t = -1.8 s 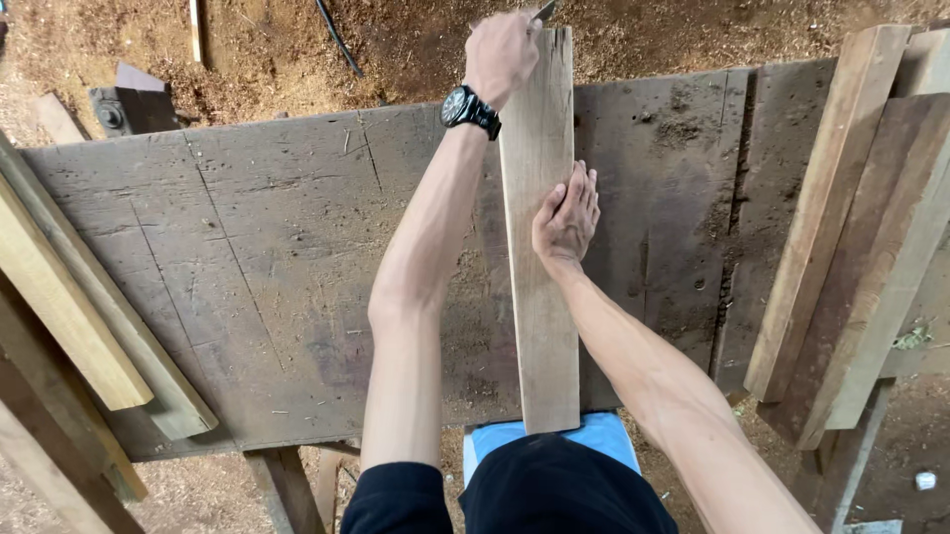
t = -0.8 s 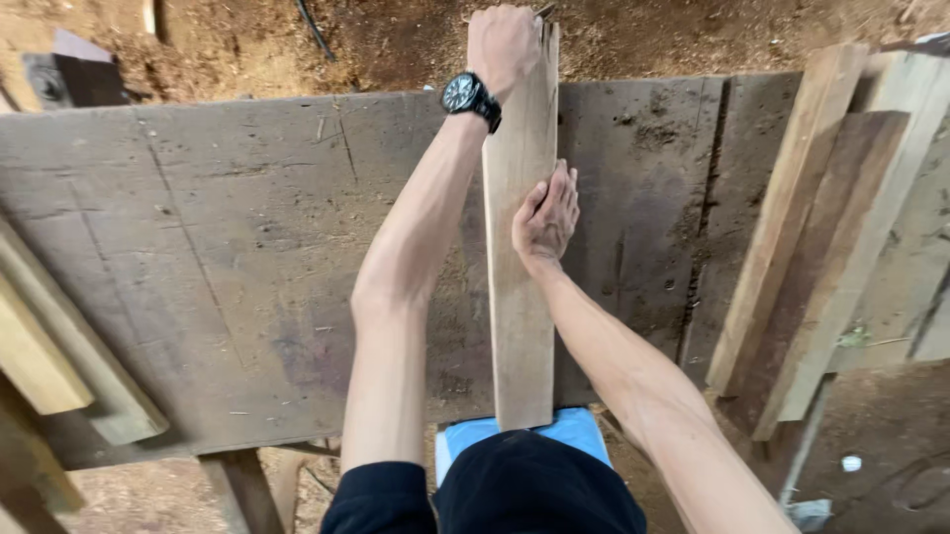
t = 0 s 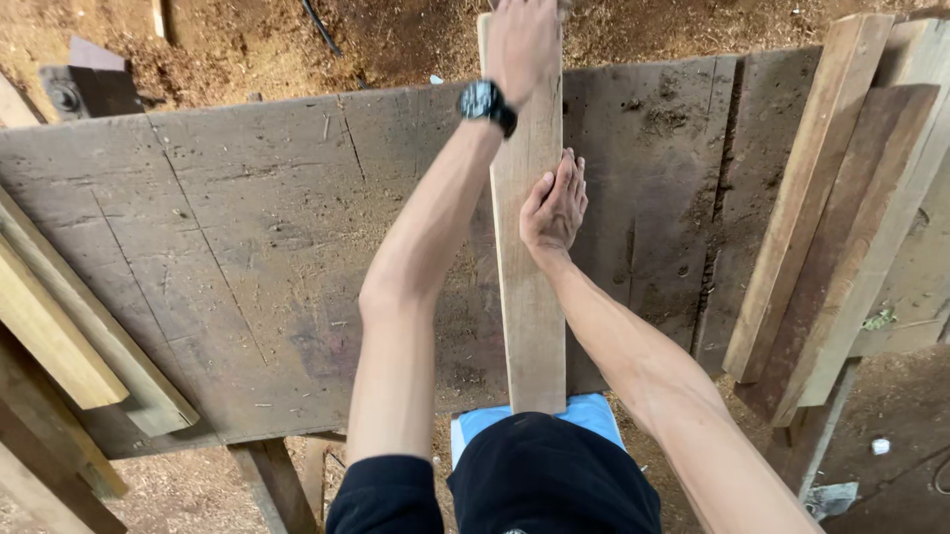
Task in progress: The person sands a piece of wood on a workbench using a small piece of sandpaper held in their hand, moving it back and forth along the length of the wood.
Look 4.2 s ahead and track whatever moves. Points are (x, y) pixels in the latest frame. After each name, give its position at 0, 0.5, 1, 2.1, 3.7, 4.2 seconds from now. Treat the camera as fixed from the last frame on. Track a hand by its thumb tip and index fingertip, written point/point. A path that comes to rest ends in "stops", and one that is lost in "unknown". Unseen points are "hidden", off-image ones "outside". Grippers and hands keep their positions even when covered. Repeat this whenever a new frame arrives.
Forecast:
small dark sandpaper piece: (561, 6) hidden hidden outside (522, 121) (526, 119)
light wooden plank: (528, 223) (528, 223) (529, 217) (527, 200) (524, 234) (526, 233)
left hand: (554, 10)/outside (558, 23)/(562, 20) (557, 32)/(558, 35) outside (507, 125)/(511, 114) (511, 125)/(515, 117)

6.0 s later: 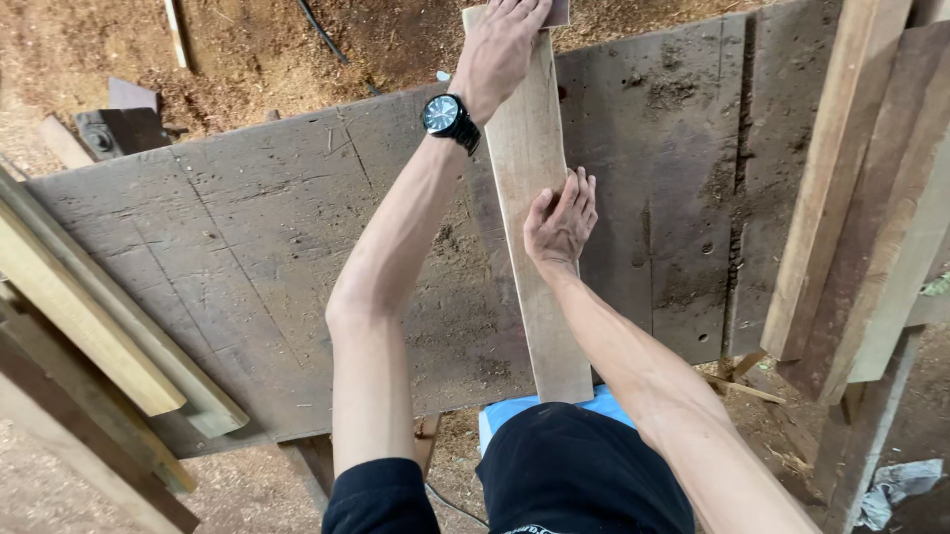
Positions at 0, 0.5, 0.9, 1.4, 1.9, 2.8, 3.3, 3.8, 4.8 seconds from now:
small dark sandpaper piece: (546, 12) (529, 20) (529, 29) hidden hidden hidden hidden hidden (476, 51)
left hand: (537, 11)/outside (535, 29)/outside (522, 27)/(527, 27) (513, 14)/(515, 26) unknown

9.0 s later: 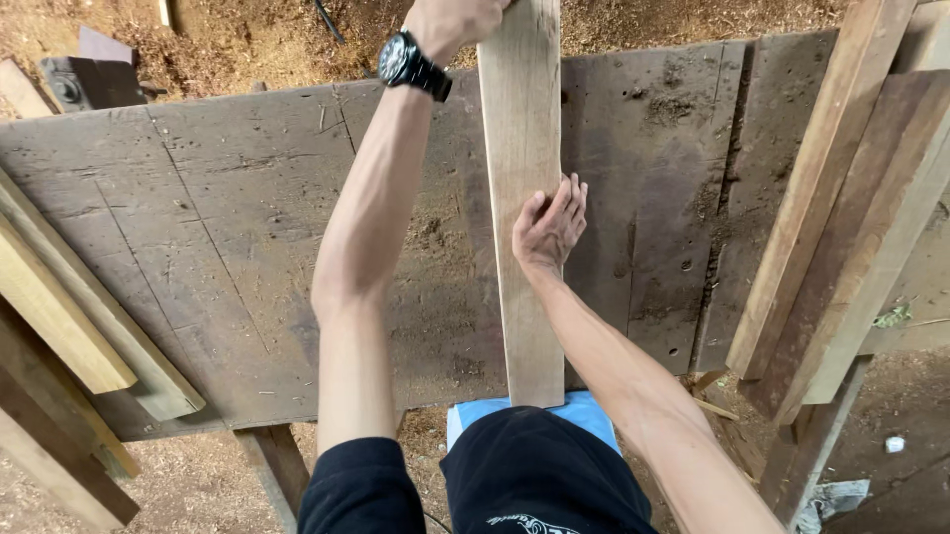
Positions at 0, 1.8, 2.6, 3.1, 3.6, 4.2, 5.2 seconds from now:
small dark sandpaper piece: hidden hidden outside (489, 55) (489, 62) (489, 71) (511, 179)

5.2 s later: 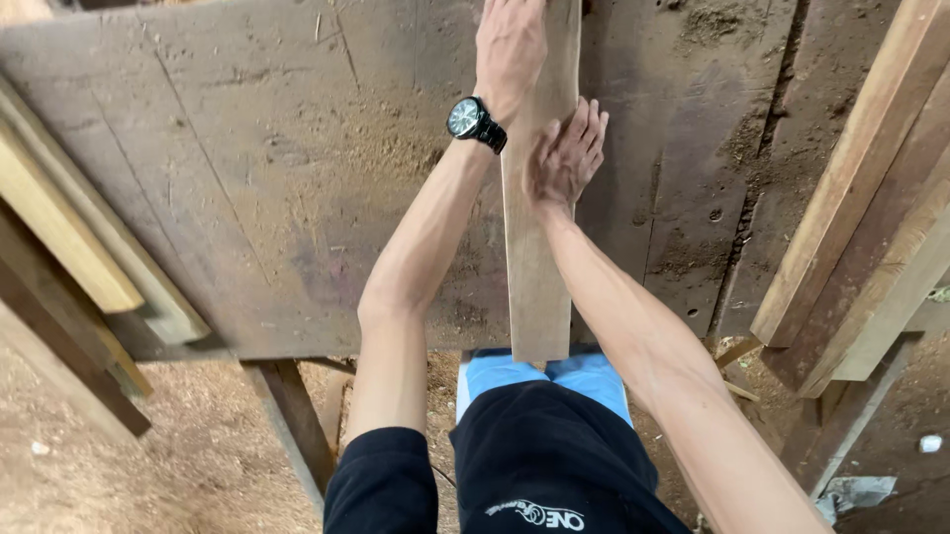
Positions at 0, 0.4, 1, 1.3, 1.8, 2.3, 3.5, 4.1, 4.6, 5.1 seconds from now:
small dark sandpaper piece: (520, 108) (526, 154) (542, 244) (542, 232) (549, 31) (541, 99) hidden (540, 238) (535, 238) (531, 239)
left hand: (523, 21)/outside (499, 195)/(540, 151) (529, 275)/(538, 244) (519, 266)/(539, 232) (528, 80)/(549, 40) (518, 142)/(542, 111) outside (527, 274)/(539, 239) (524, 51)/outside unknown
right hand: (557, 123)/(586, 100) (575, 195)/(581, 147) (553, 291)/(549, 258) (555, 275)/(549, 245) (581, 82)/(560, 44) (570, 133)/(548, 100) (577, 4)/outside (556, 272)/(544, 242) (561, 52)/outside unknown

